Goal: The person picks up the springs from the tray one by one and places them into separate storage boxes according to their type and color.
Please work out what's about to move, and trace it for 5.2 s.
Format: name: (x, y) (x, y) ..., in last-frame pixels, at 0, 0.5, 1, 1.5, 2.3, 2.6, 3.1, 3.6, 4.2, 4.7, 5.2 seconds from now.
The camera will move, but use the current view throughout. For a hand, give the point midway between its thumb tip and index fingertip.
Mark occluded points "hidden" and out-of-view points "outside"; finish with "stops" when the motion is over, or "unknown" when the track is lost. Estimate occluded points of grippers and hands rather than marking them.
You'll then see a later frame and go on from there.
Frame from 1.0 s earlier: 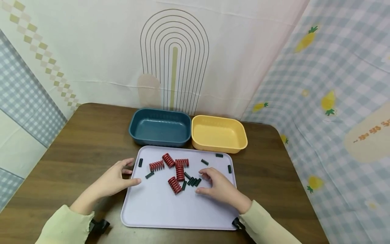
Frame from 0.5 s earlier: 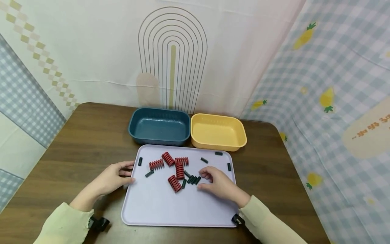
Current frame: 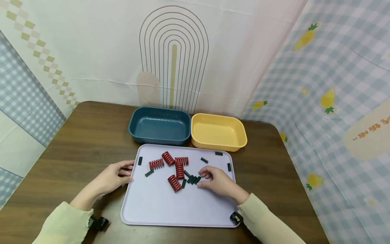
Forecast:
small dark green spring: (197, 180) (198, 180) (198, 183) (204, 179) (227, 134) (223, 132) (218, 133) (215, 136) (215, 140) stops
right hand: (199, 179) (199, 180) (200, 184) (207, 180) (227, 137) (223, 134) (219, 134) (217, 133) (226, 138) (229, 155) (229, 165)

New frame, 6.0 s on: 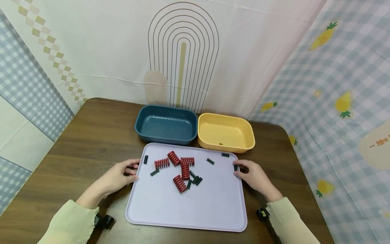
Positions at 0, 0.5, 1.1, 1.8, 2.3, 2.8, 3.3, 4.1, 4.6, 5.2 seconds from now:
small dark green spring: (236, 168) (235, 167) (238, 161) (235, 139) (232, 137) (232, 137) (233, 138) (224, 128) stops
right hand: (234, 168) (234, 166) (237, 160) (234, 138) (231, 135) (230, 135) (231, 135) (224, 151) (215, 159) (213, 162)

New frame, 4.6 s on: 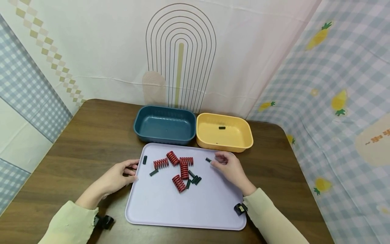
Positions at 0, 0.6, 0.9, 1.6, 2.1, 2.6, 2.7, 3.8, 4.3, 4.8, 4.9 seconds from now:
small dark green spring: (209, 161) (209, 160) (209, 161) (209, 162) (217, 158) (224, 145) (226, 141) (225, 134) (225, 134) (219, 142) (219, 142)
right hand: (214, 159) (212, 161) (212, 162) (211, 164) (219, 161) (225, 147) (227, 143) (226, 136) stops

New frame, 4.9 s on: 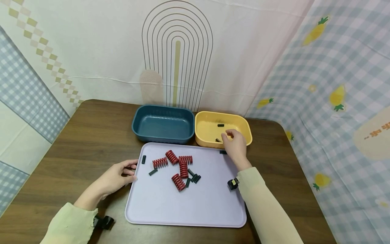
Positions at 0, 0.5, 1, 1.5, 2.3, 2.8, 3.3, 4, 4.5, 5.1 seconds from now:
large red spring: (186, 159) (186, 159) (186, 159) (186, 159) (186, 159) (186, 159) (186, 159) (192, 156) (194, 149) (191, 144)
right hand: (225, 133) (224, 138) (212, 144) (200, 151) (191, 158) (191, 159) (190, 160) (196, 157) (199, 151) (194, 146)

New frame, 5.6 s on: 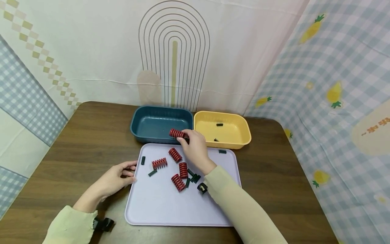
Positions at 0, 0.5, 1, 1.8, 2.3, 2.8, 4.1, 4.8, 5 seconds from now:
large red spring: (177, 134) (171, 129) (167, 133) stops
large red spring: (183, 170) (183, 170) (183, 170) (183, 170) (183, 170) (183, 170) (183, 170) (183, 162) (183, 159)
right hand: (181, 135) (174, 130) (170, 131) (175, 131) (182, 152) (184, 165) (182, 170) (184, 163) (183, 160)

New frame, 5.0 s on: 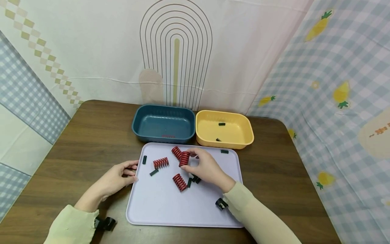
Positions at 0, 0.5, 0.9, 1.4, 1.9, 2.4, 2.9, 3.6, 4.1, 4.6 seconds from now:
large red spring: (184, 159) (182, 153) (181, 150) (179, 145) (179, 135) (173, 125) (172, 127) (169, 129) stops
right hand: (185, 160) (183, 153) (182, 151) (181, 145) (179, 135) (174, 125) (173, 127) (174, 126) (175, 127) (184, 143)

